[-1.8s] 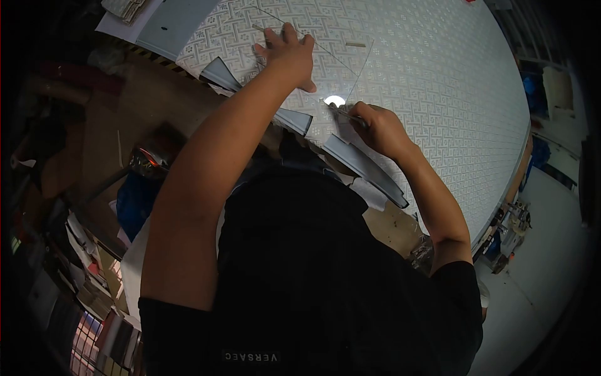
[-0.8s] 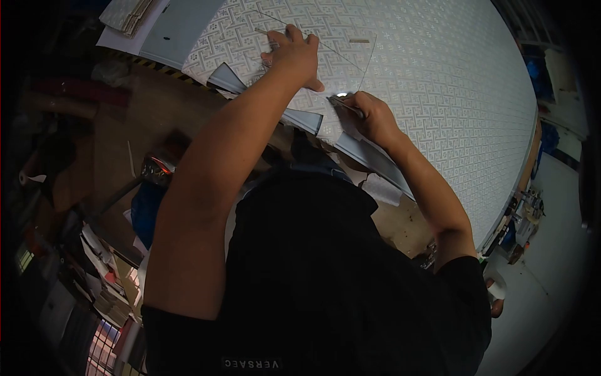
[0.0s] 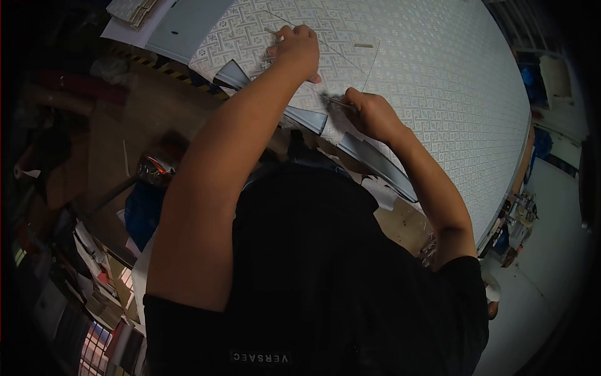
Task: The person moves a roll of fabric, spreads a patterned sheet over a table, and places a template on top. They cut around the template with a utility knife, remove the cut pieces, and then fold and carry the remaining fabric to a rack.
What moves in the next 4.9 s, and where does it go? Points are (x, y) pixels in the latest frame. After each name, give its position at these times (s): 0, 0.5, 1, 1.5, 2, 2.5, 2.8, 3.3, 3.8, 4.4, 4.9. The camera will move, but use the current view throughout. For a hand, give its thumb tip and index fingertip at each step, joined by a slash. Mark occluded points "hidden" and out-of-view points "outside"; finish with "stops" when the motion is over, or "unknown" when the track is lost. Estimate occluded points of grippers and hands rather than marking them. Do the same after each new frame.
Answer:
grey utility knife: (346, 103) (342, 102) (318, 88) (286, 67) (267, 57) (252, 43) (252, 37) (243, 38) (237, 33) (383, 94) (428, 131)
clear plastic template: (322, 45) (322, 45) (322, 45) (322, 45) (322, 45) (322, 45) (322, 45) (322, 45) (322, 45) (370, 74) (419, 101)
cut patterned fabric piece: (322, 47) (322, 47) (322, 47) (322, 47) (322, 47) (322, 47) (322, 47) (322, 47) (322, 47) (322, 47) (289, 48)
left hand: (316, 80)/(312, 34) (313, 78)/(305, 29) (313, 78)/(306, 27) (283, 54)/(279, 18) (249, 42)/(269, 14) (246, 35)/(270, 9) (242, 35)/(270, 10) (247, 33)/(270, 10) (258, 23)/(260, 13) (259, 38)/(257, 19) (261, 22)/(250, 8)
right hand: (346, 112)/(347, 103) (345, 109)/(346, 101) (322, 93)/(325, 87) (288, 74)/(292, 66) (266, 60)/(269, 52) (248, 48)/(251, 38) (249, 43)/(253, 34) (244, 44)/(245, 33) (235, 39)/(238, 30) (376, 98)/(380, 83) (420, 131)/(428, 121)

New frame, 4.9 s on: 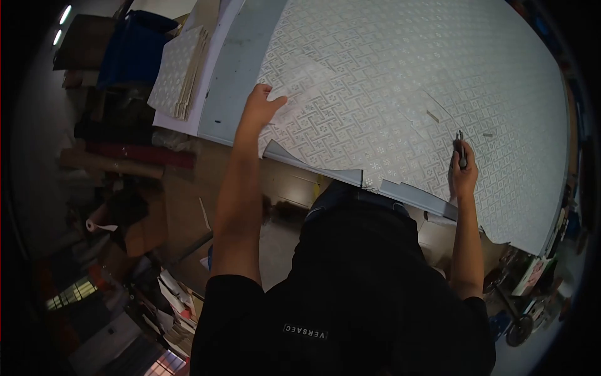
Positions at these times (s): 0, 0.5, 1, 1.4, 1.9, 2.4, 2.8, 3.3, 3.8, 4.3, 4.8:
grey utility knife: (462, 151) (471, 165) (419, 174) (474, 185) (477, 190) stops
clear plastic template: (452, 118) (470, 142) (422, 142) (431, 140) (432, 142) (435, 143) (434, 144) (434, 143) (436, 145) stops
cut patterned fabric piece: (317, 110) (300, 104) stops
left hand: (282, 99)/(269, 87) (249, 105)/(236, 96) (385, 165)/(384, 140) (411, 169)/(421, 149) (412, 171)/(411, 148) stops
right hand: (455, 154)/(460, 141) (465, 166)/(473, 157) (413, 179)/(415, 169) (456, 190)/(472, 174) (462, 192)/(471, 190) (462, 191)/(478, 179) (462, 191)/(477, 180) (461, 192)/(471, 191) stops

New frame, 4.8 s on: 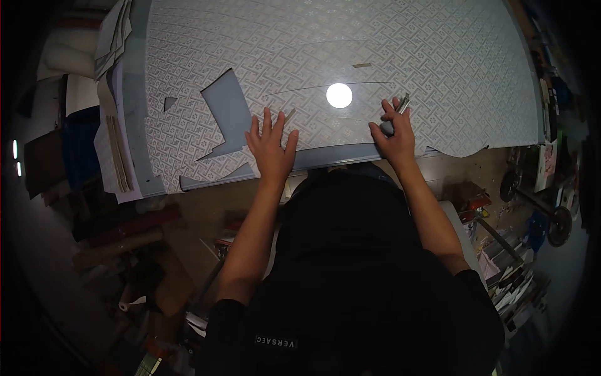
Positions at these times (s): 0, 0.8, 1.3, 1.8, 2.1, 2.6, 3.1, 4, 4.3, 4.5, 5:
grey utility knife: (396, 112) (397, 112) (395, 113) (400, 117) (430, 139) (402, 142) (400, 139) (403, 64) (400, 50) (401, 51) (407, 40)
left hand: (296, 133)/(282, 114) (296, 133)/(283, 114) (295, 133)/(282, 114) (295, 133)/(281, 115) (295, 124)/(282, 111) (381, 112)/(383, 69) (380, 114)/(383, 66) (379, 113)/(385, 63) (378, 113)/(384, 63) (378, 112)/(383, 64) (375, 103)/(382, 57)
right hand: (372, 125)/(384, 119) (373, 125)/(384, 116) (373, 125)/(383, 117) (384, 120)/(395, 110) (416, 129)/(422, 127) (398, 143)/(405, 139) (395, 139)/(404, 138) (399, 67)/(408, 64) (397, 52)/(405, 49) (397, 53)/(405, 50) (405, 44)/(407, 38)

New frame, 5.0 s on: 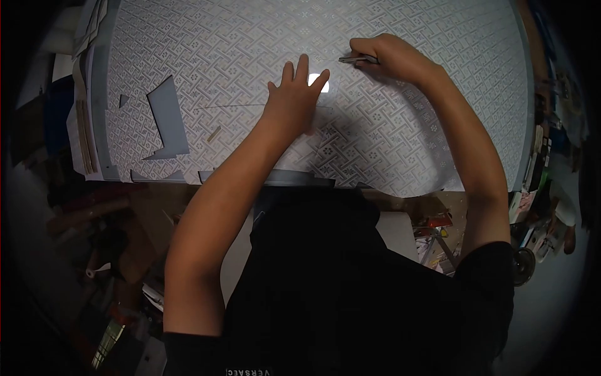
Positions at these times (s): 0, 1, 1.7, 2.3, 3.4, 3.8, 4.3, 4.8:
grey utility knife: (362, 59) (342, 60) (326, 60) (330, 61) (328, 46) (256, 44) (223, 49) (214, 54)
left hand: (307, 127)/(326, 76) (306, 129)/(328, 73) (305, 128)/(318, 71) (306, 128)/(312, 70) (305, 130)/(306, 68) (284, 106)/(275, 65) (269, 100)/(229, 70) (268, 99)/(228, 70)
right hand: (357, 64)/(362, 57) (334, 70)/(339, 62) (320, 62)/(330, 57) (324, 64)/(334, 58) (326, 52)/(327, 42) (258, 50)/(255, 41) (227, 55)/(222, 47) (214, 60)/(213, 51)

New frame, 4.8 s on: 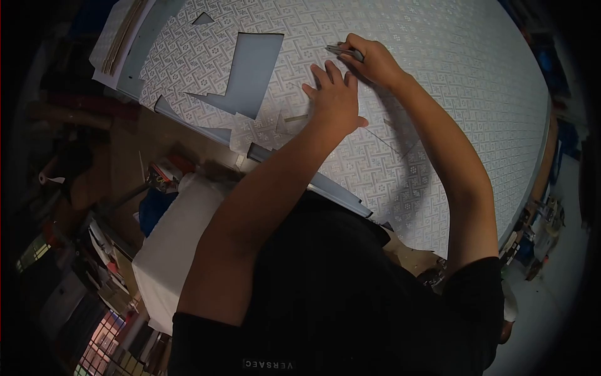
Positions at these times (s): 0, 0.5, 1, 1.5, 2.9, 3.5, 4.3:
grey utility knife: (346, 52) (342, 49) (319, 40) (388, 60) (375, 199) (361, 183) (347, 162)
left hand: (362, 120)/(345, 73) (360, 122)/(345, 75) (361, 121)/(344, 75) (360, 119)/(345, 77) (360, 154)/(361, 93) (357, 150)/(361, 95) (331, 132)/(344, 94)
right hand: (342, 57)/(346, 49) (340, 54)/(343, 45) (318, 47)/(320, 38) (379, 62)/(387, 57) (376, 203)/(380, 199) (362, 187)/(364, 182) (349, 165)/(349, 160)

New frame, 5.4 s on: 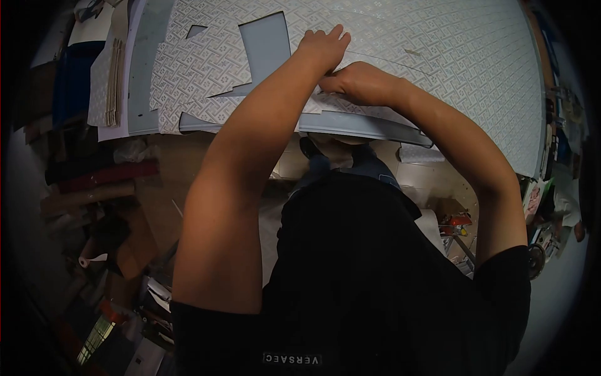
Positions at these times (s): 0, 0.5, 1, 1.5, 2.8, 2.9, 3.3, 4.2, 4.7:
grey utility knife: (326, 90) (325, 90) (330, 108) (323, 102) (315, 16) (314, 16) (337, 20) (335, 19) (398, 89)
clear plastic template: (368, 55) (368, 55) (368, 55) (368, 55) (368, 55) (368, 55) (368, 55) (368, 55) (399, 77)
left hand: (322, 69)/(346, 36) (325, 69)/(344, 37) (330, 77)/(347, 39) (330, 81)/(345, 54) (333, 29)/(334, 19) (334, 29)/(335, 19) (342, 26)/(343, 18) (346, 19)/(345, 15) (330, 25)/(341, 17)
right hand: (340, 91)/(335, 89) (334, 94)/(330, 90) (329, 109)/(332, 101) (320, 102)/(326, 99) (311, 19)/(319, 14) (310, 18)/(317, 13) (328, 19)/(340, 19) (329, 18)/(340, 15) (386, 91)/(398, 79)

